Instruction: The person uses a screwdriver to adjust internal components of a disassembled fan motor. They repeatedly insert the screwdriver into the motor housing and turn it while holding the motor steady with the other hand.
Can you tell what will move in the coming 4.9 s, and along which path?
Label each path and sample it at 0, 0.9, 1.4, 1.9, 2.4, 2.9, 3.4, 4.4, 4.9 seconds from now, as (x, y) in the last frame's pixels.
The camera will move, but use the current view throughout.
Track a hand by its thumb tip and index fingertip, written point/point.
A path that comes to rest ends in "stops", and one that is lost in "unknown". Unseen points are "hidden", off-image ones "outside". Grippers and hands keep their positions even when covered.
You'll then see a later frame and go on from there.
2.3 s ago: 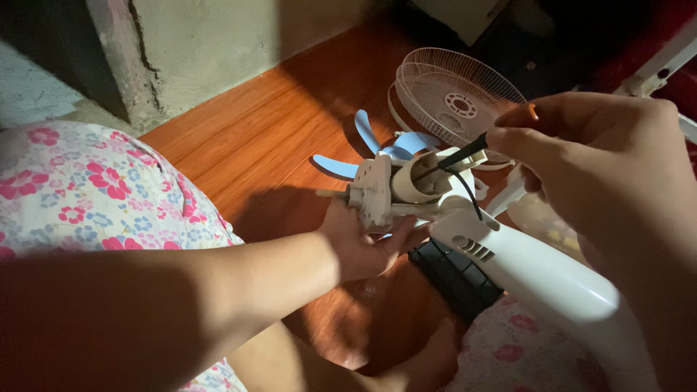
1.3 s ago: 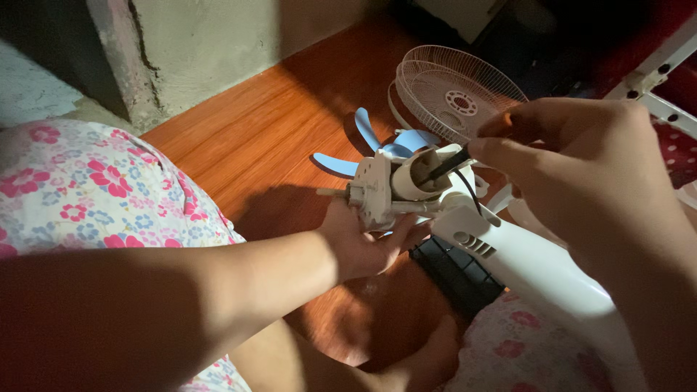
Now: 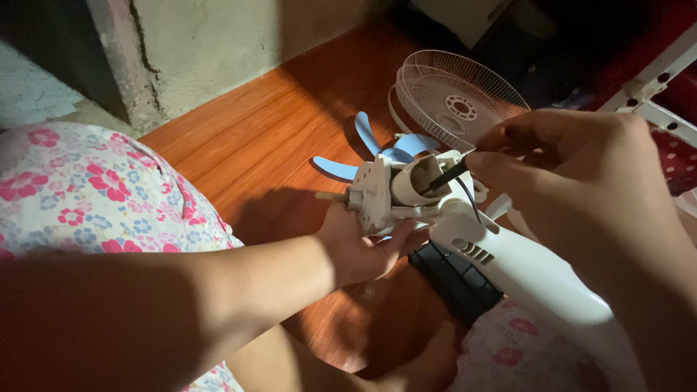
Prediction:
black screwdriver with orange handle: (468, 163) (475, 162) (470, 165) (477, 175) (477, 172) (478, 170) (475, 161) (473, 166) (471, 167)
right hand: (485, 159)/(486, 149) (494, 158)/(501, 144) (489, 161)/(490, 146) (489, 180)/(498, 156) (489, 179)/(500, 161) (492, 178)/(502, 159) (493, 167)/(498, 151) (491, 168)/(498, 155) (487, 171)/(494, 156)

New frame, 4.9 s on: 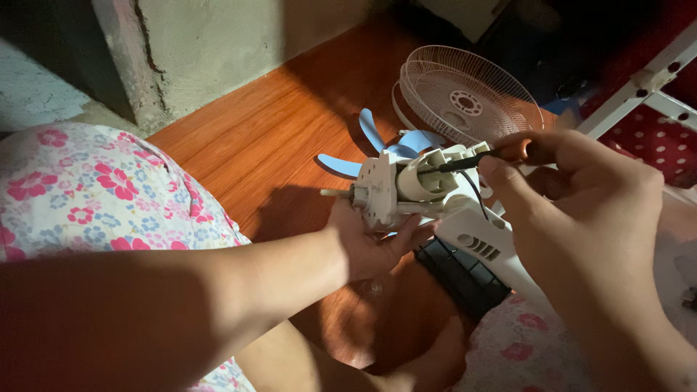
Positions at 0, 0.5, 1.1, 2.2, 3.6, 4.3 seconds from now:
black screwdriver with orange handle: (478, 161) (487, 157) (484, 161) (473, 168) (474, 163) (466, 169)
right hand: (495, 164)/(502, 149) (508, 159)/(516, 144) (502, 164)/(510, 152) (483, 151)/(496, 134) (492, 164)/(494, 157) (481, 155)/(510, 149)

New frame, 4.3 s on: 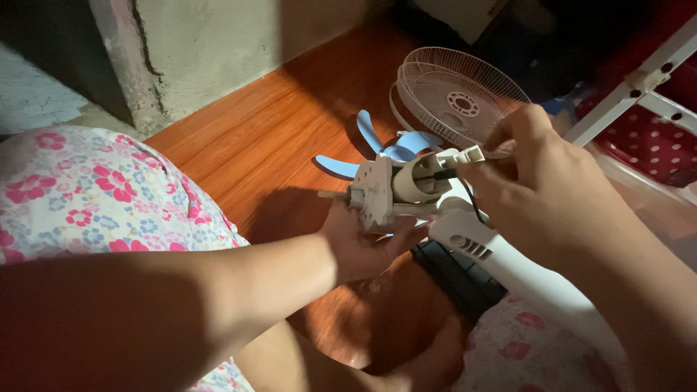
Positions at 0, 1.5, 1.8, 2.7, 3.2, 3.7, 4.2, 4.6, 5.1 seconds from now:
black screwdriver with orange handle: (456, 173) (474, 167) (456, 175) (469, 160) (457, 170) (465, 163) (474, 162) (462, 167) (470, 171)
left hand: (366, 185)/(411, 194) (363, 186)/(410, 196) (370, 188)/(410, 200) (356, 196)/(408, 207) (359, 189)/(405, 203) (371, 193)/(412, 201) (370, 196)/(409, 202) (356, 194)/(410, 208) (376, 199)/(412, 199)
right hand: (471, 159)/(499, 153) (476, 181)/(488, 162) (471, 176)/(492, 174) (483, 176)/(489, 154) (472, 165)/(499, 174) (481, 163)/(489, 148) (488, 177)/(492, 155) (478, 174)/(499, 166) (486, 158)/(500, 159)

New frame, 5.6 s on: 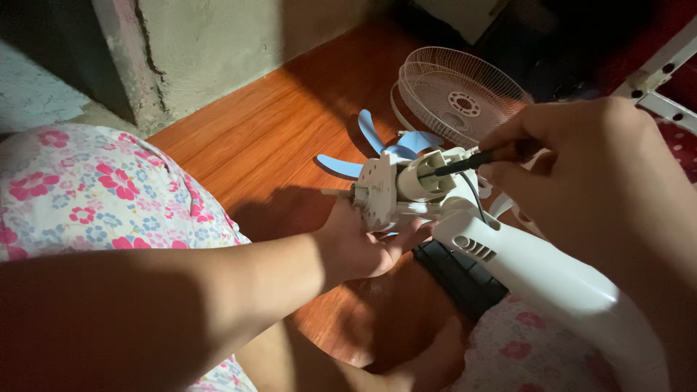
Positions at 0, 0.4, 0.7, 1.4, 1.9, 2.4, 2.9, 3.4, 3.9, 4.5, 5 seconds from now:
black screwdriver with orange handle: (477, 159) (478, 163) (474, 167) (477, 160) (474, 173) (471, 174) (472, 168) (462, 170) (475, 178) stops
right hand: (497, 172)/(491, 148) (493, 176)/(498, 156) (498, 164)/(522, 189) (495, 173)/(495, 148) (492, 165)/(514, 197) (478, 190)/(497, 164) (479, 182)/(487, 163) (474, 171)/(496, 173) (484, 173)/(508, 184) (487, 192)/(496, 167) (480, 188)/(497, 173)

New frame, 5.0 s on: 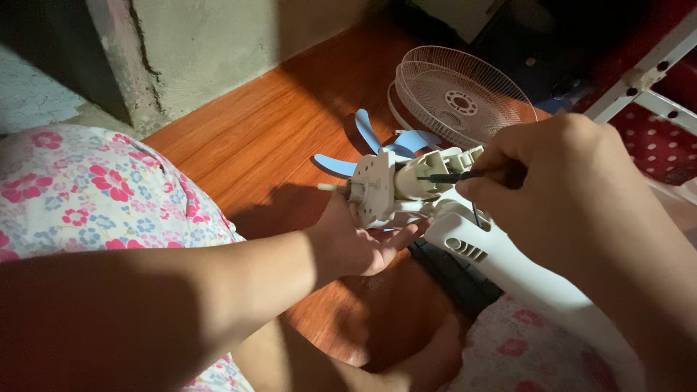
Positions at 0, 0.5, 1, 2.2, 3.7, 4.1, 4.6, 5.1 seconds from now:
right hand: (474, 187)/(491, 173) (484, 158)/(513, 191) (477, 199)/(491, 177) (485, 171)/(517, 185) (493, 160)/(509, 191) (481, 196)/(503, 170) (479, 188)/(493, 172) (488, 178)/(510, 184)

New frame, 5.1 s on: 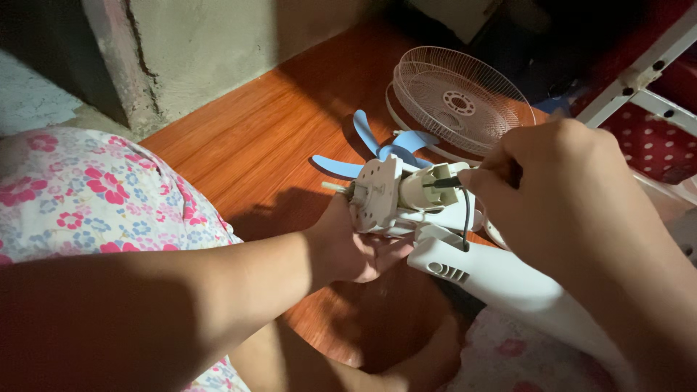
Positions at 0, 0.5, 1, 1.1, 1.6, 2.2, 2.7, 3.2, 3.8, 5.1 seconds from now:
black screwdriver with orange handle: (461, 181) (465, 183) (469, 190) (468, 194) (470, 190) (475, 187) (477, 182) (476, 183) (480, 185) (475, 200)
left hand: (364, 187)/(407, 209) (362, 183)/(408, 202) (353, 189)/(403, 207) (362, 188)/(405, 206) (353, 183)/(402, 207) (355, 195)/(406, 207) (349, 188)/(408, 204) (361, 188)/(410, 199) (351, 190)/(407, 208) (358, 175)/(408, 193)
right hand: (483, 178)/(505, 185) (483, 167)/(509, 183) (464, 201)/(489, 172) (470, 209)/(486, 187) (472, 200)/(485, 194) (484, 192)/(503, 188) (491, 183)/(499, 171) (485, 194)/(494, 173) (491, 199)/(493, 170) (490, 196)/(520, 227)

